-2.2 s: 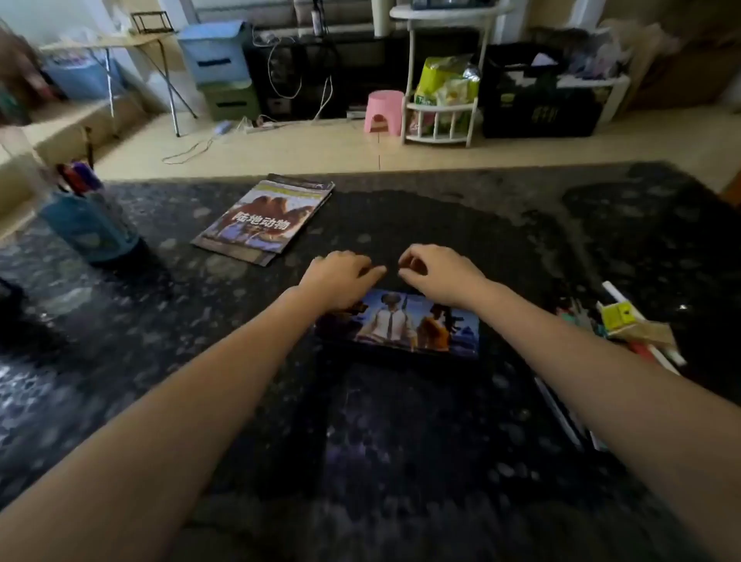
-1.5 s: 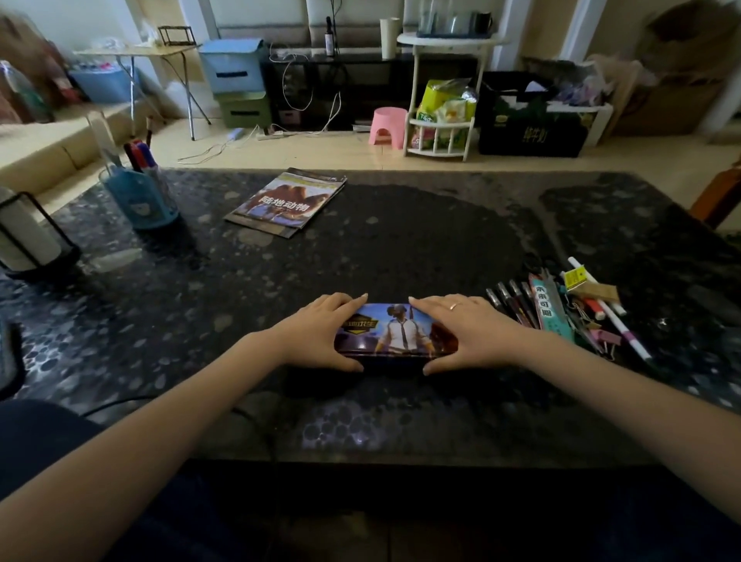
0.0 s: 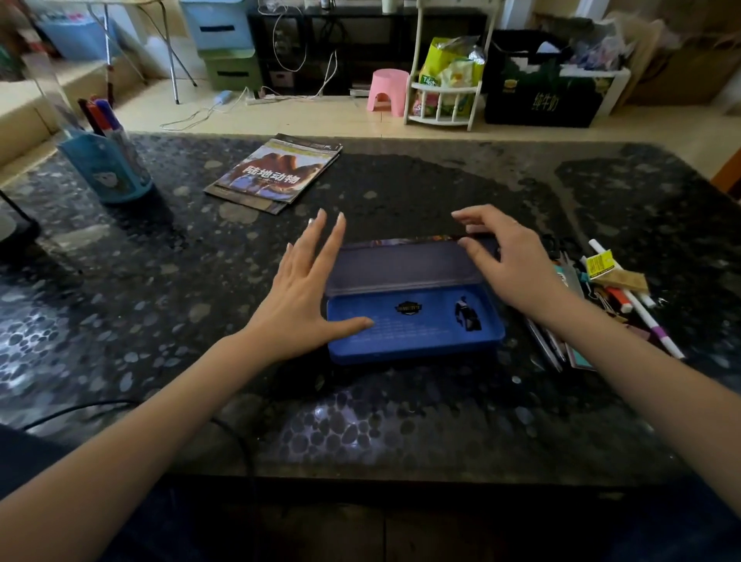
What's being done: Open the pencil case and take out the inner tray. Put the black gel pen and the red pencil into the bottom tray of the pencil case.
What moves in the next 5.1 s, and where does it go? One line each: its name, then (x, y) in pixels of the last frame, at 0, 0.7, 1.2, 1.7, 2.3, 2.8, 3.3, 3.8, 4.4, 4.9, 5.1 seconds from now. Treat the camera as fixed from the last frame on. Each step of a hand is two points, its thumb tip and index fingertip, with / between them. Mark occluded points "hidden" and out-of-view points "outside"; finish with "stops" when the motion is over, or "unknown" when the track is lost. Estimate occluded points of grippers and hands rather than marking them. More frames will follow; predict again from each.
blue tin pencil case with printed lid: (411, 295) (399, 286) (404, 278) (405, 276) (406, 275) (401, 263) stops
blue inner tray: (415, 321) (415, 321) (416, 311) (415, 308) (411, 349) (419, 342) (424, 342) (426, 340) (431, 337) (436, 359) (441, 363)
black gel pen: (542, 343) (542, 343) (542, 343) (542, 343) (542, 343) (542, 343) (542, 343) (542, 343) (519, 287) (425, 350) (421, 348)
left hand: (377, 320)/(342, 215) (386, 363)/(379, 276) (387, 345)/(374, 267) (384, 342)/(366, 258) (360, 320)/(351, 249) (365, 303)/(343, 293) (383, 362)/(375, 316) (374, 374)/(367, 296) (374, 364)/(374, 295) (382, 384)/(387, 298) (388, 389)/(395, 303)
right hand: (462, 239)/(453, 216) (433, 299)/(416, 282) (405, 337)/(403, 336) (404, 330)/(409, 329) (406, 384)/(414, 375) (412, 370)/(417, 371) (514, 317)/(512, 305) (515, 327)/(527, 320) (510, 280)/(515, 277) (445, 335)/(446, 331) (438, 338)/(442, 333)

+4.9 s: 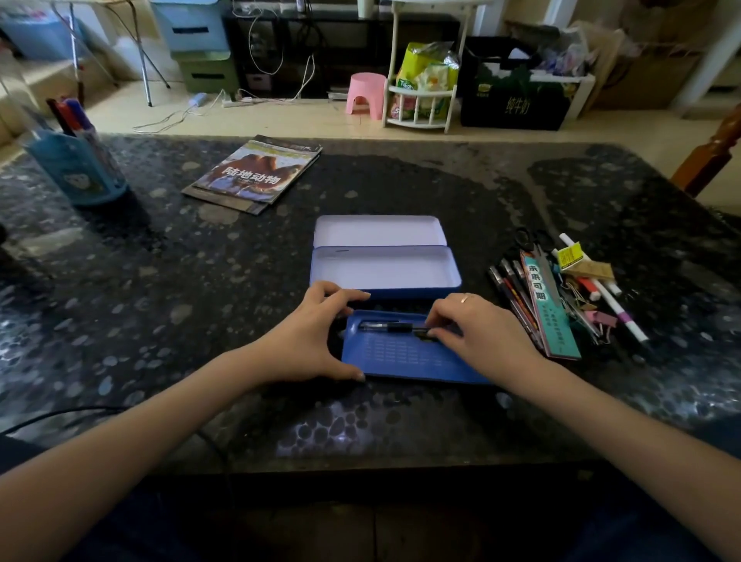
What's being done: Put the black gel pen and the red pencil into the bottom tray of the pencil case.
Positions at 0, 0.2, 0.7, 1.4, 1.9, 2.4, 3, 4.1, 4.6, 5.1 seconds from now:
blue inner tray: (419, 349) (425, 352) (434, 352) (437, 351) (435, 353) (432, 351) (438, 351) (430, 353) (429, 350) (432, 346)
black gel pen: (514, 304) (514, 304) (514, 304) (499, 297) (423, 317) (415, 336) (409, 331) stops
black gel pen: (521, 294) (521, 294) (521, 294) (521, 294) (521, 294) (521, 294) (521, 287) (408, 342) stops
left hand: (368, 376)/(371, 292) (374, 380)/(378, 297) (380, 373)/(395, 320) (379, 375)/(392, 315) (373, 341)/(386, 315) (369, 349)/(384, 318) (372, 357)/(386, 331) (361, 338)/(379, 317) (377, 370)/(390, 323) (372, 370)/(387, 323)
right hand: (428, 327)/(428, 322) (421, 330)/(424, 325) (426, 316)/(428, 303) (497, 300)/(504, 301) (431, 324)/(425, 317) (404, 338)/(414, 334) (531, 283)/(533, 281) (410, 346)/(418, 341) (409, 303)/(425, 307) (524, 288)/(530, 263)

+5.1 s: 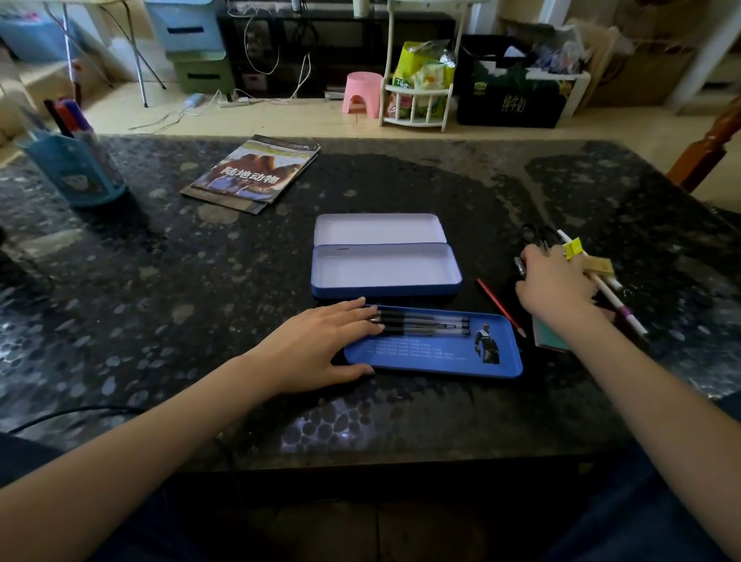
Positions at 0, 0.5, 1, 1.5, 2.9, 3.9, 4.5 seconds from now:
blue inner tray: (433, 342) (432, 342) (432, 341) (431, 342) (429, 344) (423, 352) (416, 333)
black gel pen: hidden (512, 301) (517, 305) (525, 310) (407, 348) stops
black gel pen: hidden hidden hidden hidden (537, 299) (533, 293) (454, 278)
long teal and white packet: (544, 304) (514, 275) (483, 275) stops
left hand: (375, 367)/(389, 320) (375, 365)/(389, 320) (375, 365)/(389, 320) (375, 365)/(387, 320) (379, 364)/(389, 306) (374, 381)/(382, 317) (377, 359)/(372, 306)
right hand: (523, 284)/(529, 259) (520, 270)/(502, 236) (503, 288)/(521, 286) (501, 298)/(526, 301) (414, 308)/(432, 293) (534, 294)/(533, 270) (449, 277)/(444, 273)

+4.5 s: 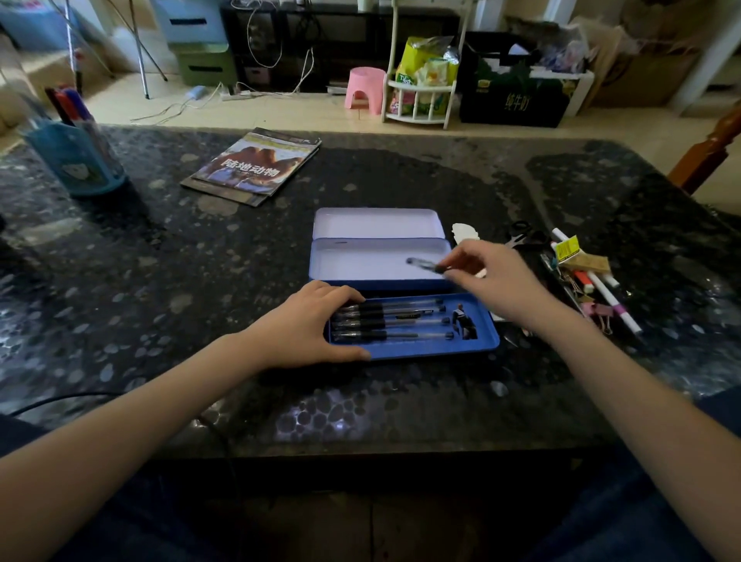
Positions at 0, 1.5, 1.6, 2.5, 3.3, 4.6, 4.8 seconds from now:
black gel pen: (452, 272) (399, 340) stops
black gel pen: (560, 279) hidden (552, 268) (516, 282) (393, 341) (400, 347) (400, 347)
left hand: (373, 351)/(370, 299) (364, 340)/(371, 300) (363, 341)/(370, 300) (365, 341)/(371, 300) (349, 322)/(366, 298) (364, 347)/(370, 302) (364, 345)/(369, 300)
right hand: (446, 272)/(441, 267) (551, 276)/(550, 270) (560, 286)/(568, 268) (504, 278)/(514, 265) (407, 340)/(391, 334) (500, 292)/(523, 303) (494, 286)/(514, 299)

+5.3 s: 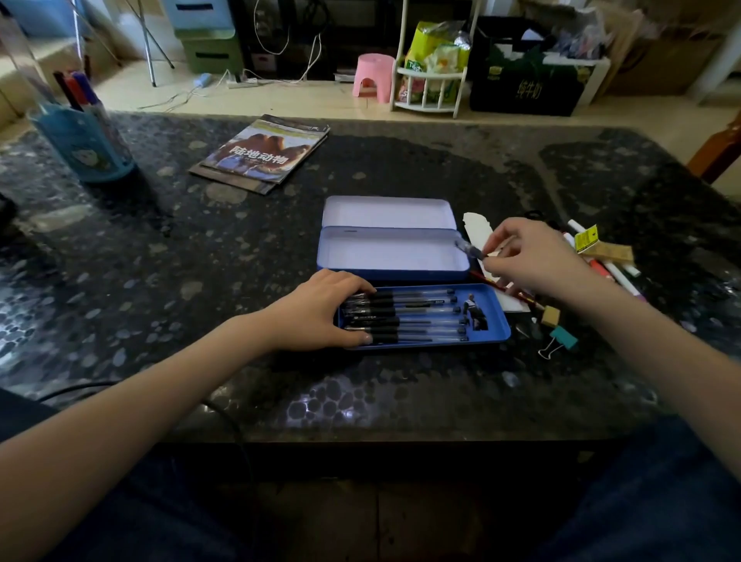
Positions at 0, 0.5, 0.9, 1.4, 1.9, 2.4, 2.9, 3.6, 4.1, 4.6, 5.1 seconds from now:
black gel pen: (492, 262) (417, 335) (416, 333) (399, 339) (409, 335) stops
red pencil: (509, 292) (509, 292) (509, 292) (509, 292) (500, 287) (499, 290) (499, 286) (413, 315) (407, 326) (400, 333) (387, 346)
left hand: (373, 335)/(380, 289) (371, 332)/(380, 290) (369, 325)/(378, 289) (368, 320)/(390, 298) (373, 331)/(398, 299) (371, 333)/(393, 299) (372, 331)/(394, 299) (370, 329)/(391, 296) stops
right hand: (481, 262)/(483, 252) (423, 338)/(429, 334) (418, 332)/(423, 329) (395, 339)/(396, 339) (482, 282)/(487, 274) (483, 289)/(485, 301) (472, 277)/(470, 277) (413, 314)/(418, 298) (406, 323)/(417, 315) (401, 332)/(409, 328) (391, 351)/(399, 349)

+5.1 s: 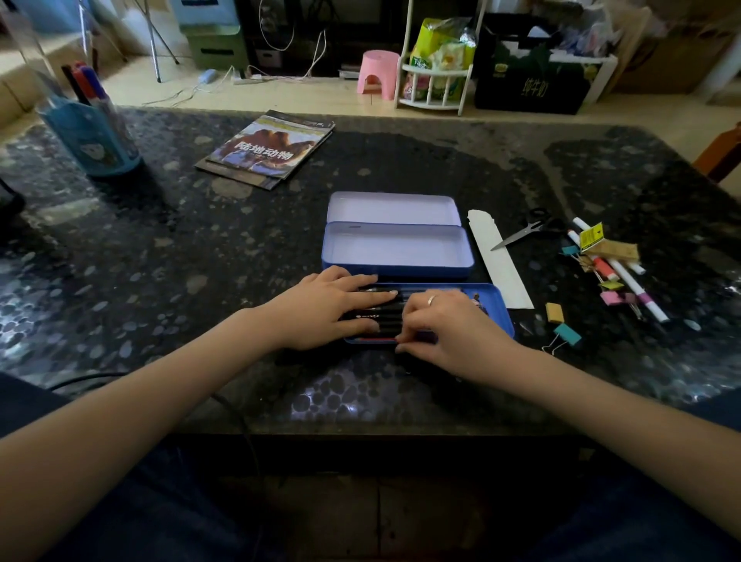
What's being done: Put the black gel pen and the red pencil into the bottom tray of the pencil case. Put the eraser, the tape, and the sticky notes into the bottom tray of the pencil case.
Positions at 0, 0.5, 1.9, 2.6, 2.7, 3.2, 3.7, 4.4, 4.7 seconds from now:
red pencil: (391, 341) (409, 337) stops
small yellow eraser: (555, 313) (555, 313) (555, 313) (558, 311) (557, 310) (485, 286) (490, 326) stops
tan packet with yellow label: (609, 246) (609, 246) (562, 253) stops
left hand: (376, 321)/(396, 288) (379, 342)/(397, 283) (388, 340)/(396, 274) stops
right hand: (395, 345)/(403, 344) (460, 267)/(460, 267) (561, 243)/(562, 245) (534, 315)/(546, 303) (536, 313)/(542, 298) (478, 295)/(473, 271) (475, 316)/(484, 313) (510, 287)/(513, 279) (587, 263)/(580, 250)

